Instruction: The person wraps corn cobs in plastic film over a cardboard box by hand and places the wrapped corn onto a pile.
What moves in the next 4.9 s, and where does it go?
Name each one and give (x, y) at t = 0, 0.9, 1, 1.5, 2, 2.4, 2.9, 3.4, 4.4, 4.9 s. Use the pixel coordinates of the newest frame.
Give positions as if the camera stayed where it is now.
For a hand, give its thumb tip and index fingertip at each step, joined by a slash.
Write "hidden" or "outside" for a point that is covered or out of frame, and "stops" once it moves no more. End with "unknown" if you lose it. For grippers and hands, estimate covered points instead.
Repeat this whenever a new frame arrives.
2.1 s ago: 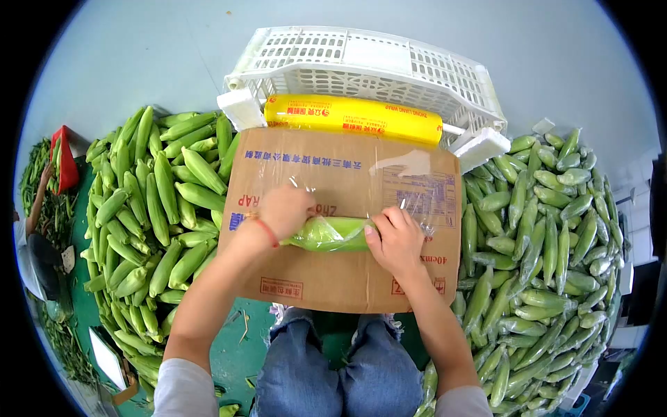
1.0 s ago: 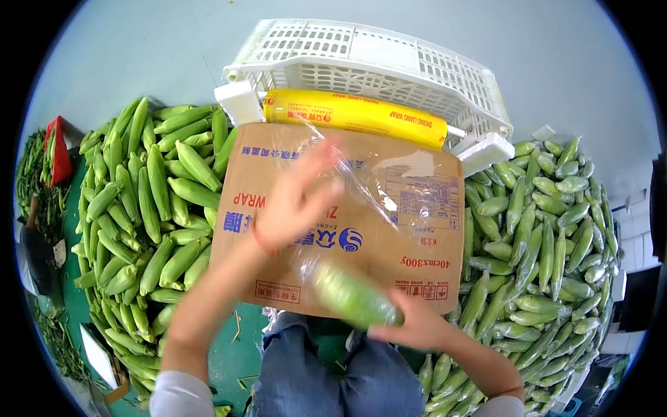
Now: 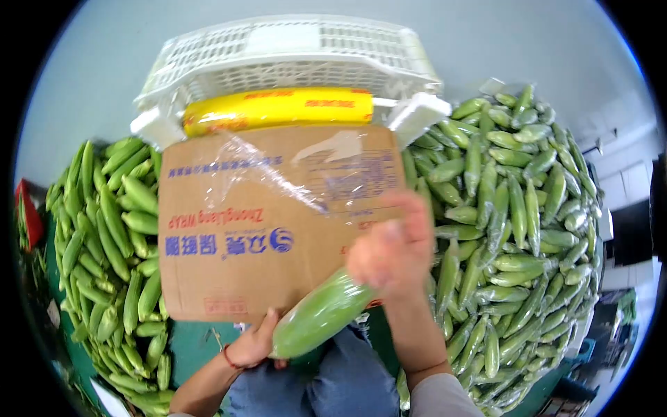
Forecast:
green corn cob: (149, 295) (149, 295) (149, 295) (149, 295) (141, 284) (302, 268) (288, 248) (288, 293) (286, 287) (257, 265)
left hand: (272, 306)/(297, 317) (216, 241)/(206, 210) (207, 208)/(205, 189) (186, 329)/(184, 317) (149, 309)/(132, 293) (282, 291)/(285, 263) (214, 289)/(210, 276) (284, 306)/(266, 255) (263, 247)/(254, 193) (200, 231)/(207, 233)
right hand: (402, 230)/(384, 199) (363, 216)/(369, 186) (347, 214)/(347, 201) (381, 280)/(382, 281) (377, 285)/(376, 282) (381, 300)/(379, 295) (302, 240)/(311, 225) (292, 271)/(305, 260) (319, 270)/(277, 291) (299, 300)/(300, 252)

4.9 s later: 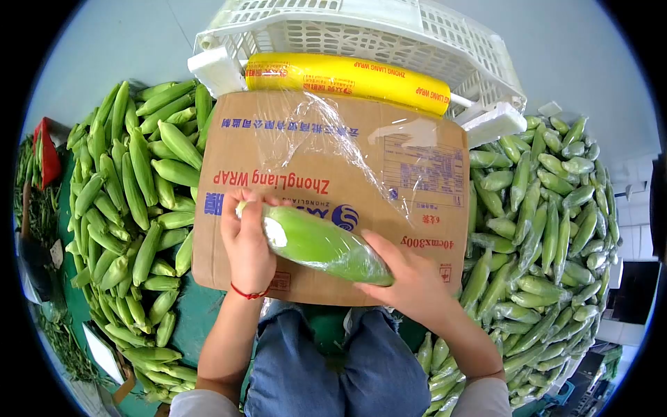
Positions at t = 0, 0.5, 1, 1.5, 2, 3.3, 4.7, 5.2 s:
green corn cob: (318, 245) (413, 285) (506, 177) hidden hidden hidden hidden hidden
green corn cob: (146, 253) (146, 253) (146, 253) (146, 253) (146, 253) (333, 224) (372, 274) (321, 248)
left hand: (255, 195)/(263, 198) (347, 314)/(351, 269) (365, 284)/(384, 247) (262, 164)/(261, 160) (163, 257)/(146, 245) (248, 207)/(246, 204) (336, 230)/(336, 172) (246, 196)/(261, 195)
right hand: (355, 289)/(368, 237) (516, 224)/(503, 177) (519, 177)/(519, 173) (416, 218)/(416, 213) (435, 281)/(434, 284) (354, 227)/(369, 204) (387, 261)/(340, 288) (353, 289)/(369, 236)

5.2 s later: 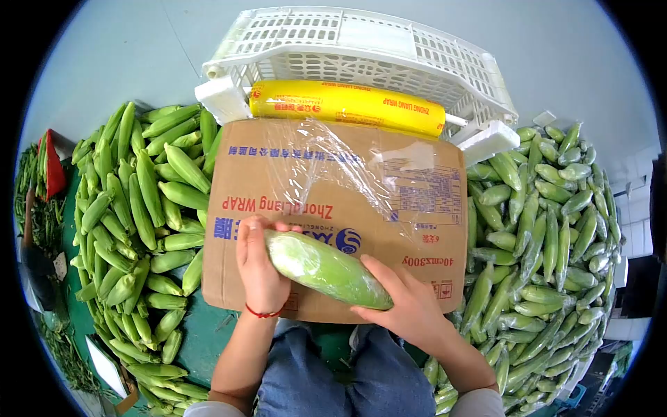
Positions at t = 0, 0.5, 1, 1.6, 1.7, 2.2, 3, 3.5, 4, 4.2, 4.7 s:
green corn cob: (325, 269) (357, 301) (515, 164) hidden hidden hidden hidden hidden hidden hidden hidden
green corn cob: (184, 195) (184, 195) (184, 195) (184, 195) (184, 195) (191, 196) (368, 272) (335, 247) (338, 236) (343, 271) (318, 246)
left hand: (255, 222)/(269, 221) (375, 348)/(371, 293) (362, 292)/(376, 259) (241, 289)/(242, 284) (238, 316)/(236, 313) (191, 192)/(190, 200) (345, 285)/(364, 256) (306, 203)/(297, 204) (328, 217)/(320, 183) (336, 282)/(330, 245) (325, 194)/(337, 147)
right hand: (357, 306)/(370, 257) (509, 242)/(487, 211) (528, 189)/(518, 178) (442, 280)/(440, 283) (427, 299)/(427, 302) (417, 303)/(419, 303) (409, 281)/(415, 257) (364, 242)/(379, 230) (358, 267)/(359, 227) (359, 287)/(357, 248) (345, 266)/(348, 231)

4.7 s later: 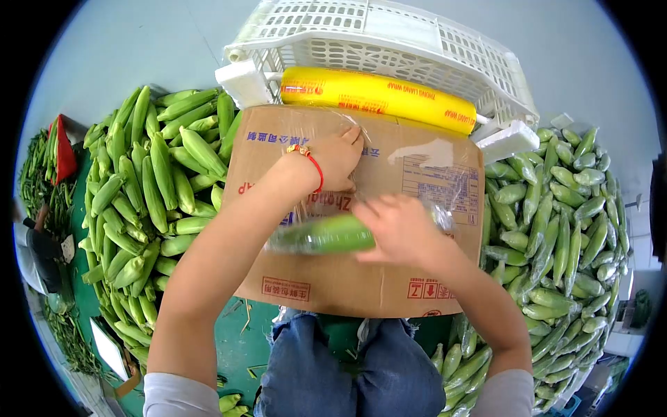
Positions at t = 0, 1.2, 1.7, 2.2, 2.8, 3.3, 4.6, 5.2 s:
green corn cob: (339, 234) (444, 298) (493, 256) hidden hidden hidden hidden hidden
green corn cob: (202, 256) (202, 256) (202, 256) (202, 256) (202, 256) (215, 276) (361, 233) (374, 242)
left hand: (345, 182)/(359, 135) (334, 298)/(358, 312) (425, 275)/(433, 233) (299, 206)/(298, 175) (223, 292)/(216, 290) (216, 293)/(207, 280) (341, 205)/(336, 198) (359, 242)/(358, 209)
right hand: (363, 256)/(368, 219) (501, 241)/(476, 229) (498, 248)/(477, 238) (444, 232)/(449, 214) (448, 295)/(447, 296) (445, 292)/(444, 295) (392, 226)/(405, 222) (370, 261)/(377, 221)

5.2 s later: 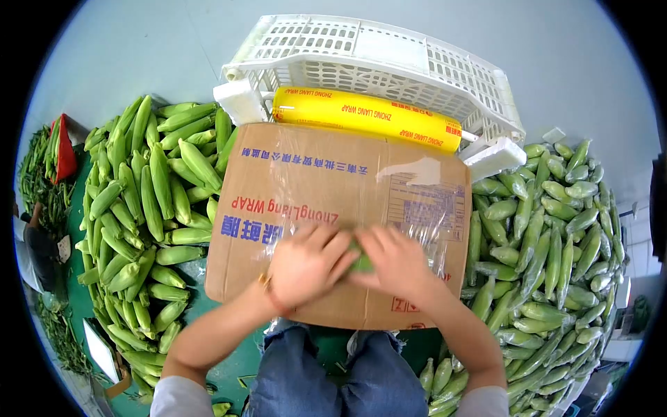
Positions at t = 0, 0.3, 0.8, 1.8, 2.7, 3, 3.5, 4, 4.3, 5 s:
green corn cob: (357, 257) (346, 246) (333, 338) (388, 287) (520, 184) hidden hidden hidden hidden hidden
green corn cob: (209, 223) (209, 223) (209, 223) (209, 223) (209, 223) (209, 223) (209, 223) (209, 223) (223, 217) (374, 278)
left hand: (343, 257)/(343, 225) (341, 228)/(340, 180) (351, 194)/(356, 149) (275, 256)/(295, 279) (312, 263)/(320, 227) (286, 195)/(291, 188) (307, 249)/(310, 231) (207, 269)/(202, 261) (229, 221)/(223, 222) (344, 291)/(376, 268)
right hand: (355, 275)/(362, 237) (354, 271)/(360, 232) (360, 347)/(359, 307) (440, 283)/(454, 243) (514, 202)/(519, 192) (431, 235)/(433, 231) (439, 284)/(440, 282) (425, 303)/(426, 305) (425, 308)/(425, 308) (454, 312)/(453, 297)

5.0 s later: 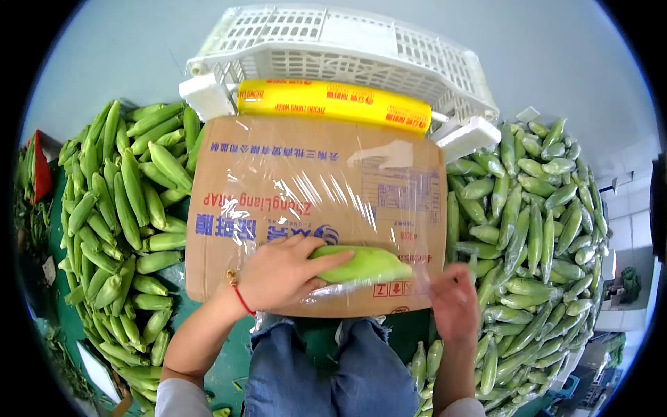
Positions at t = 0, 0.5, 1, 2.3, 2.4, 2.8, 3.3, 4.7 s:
green corn cob: (349, 265) (314, 240) (330, 250) (350, 278) (340, 259) (347, 272) (418, 255) hidden
left hand: (320, 281)/(350, 255) (260, 194)/(260, 190) (314, 229)/(309, 198) (334, 230)/(334, 182) (318, 204)/(319, 161) (267, 239)/(273, 246) (373, 324)/(363, 248) (205, 301)/(203, 300)
right hand: (436, 294)/(433, 278) (351, 237)/(362, 222) (342, 261)/(353, 228) (380, 273)/(330, 295) (375, 249)/(306, 297) (403, 272)/(404, 244) (412, 250)/(426, 208) (407, 292)/(407, 293)

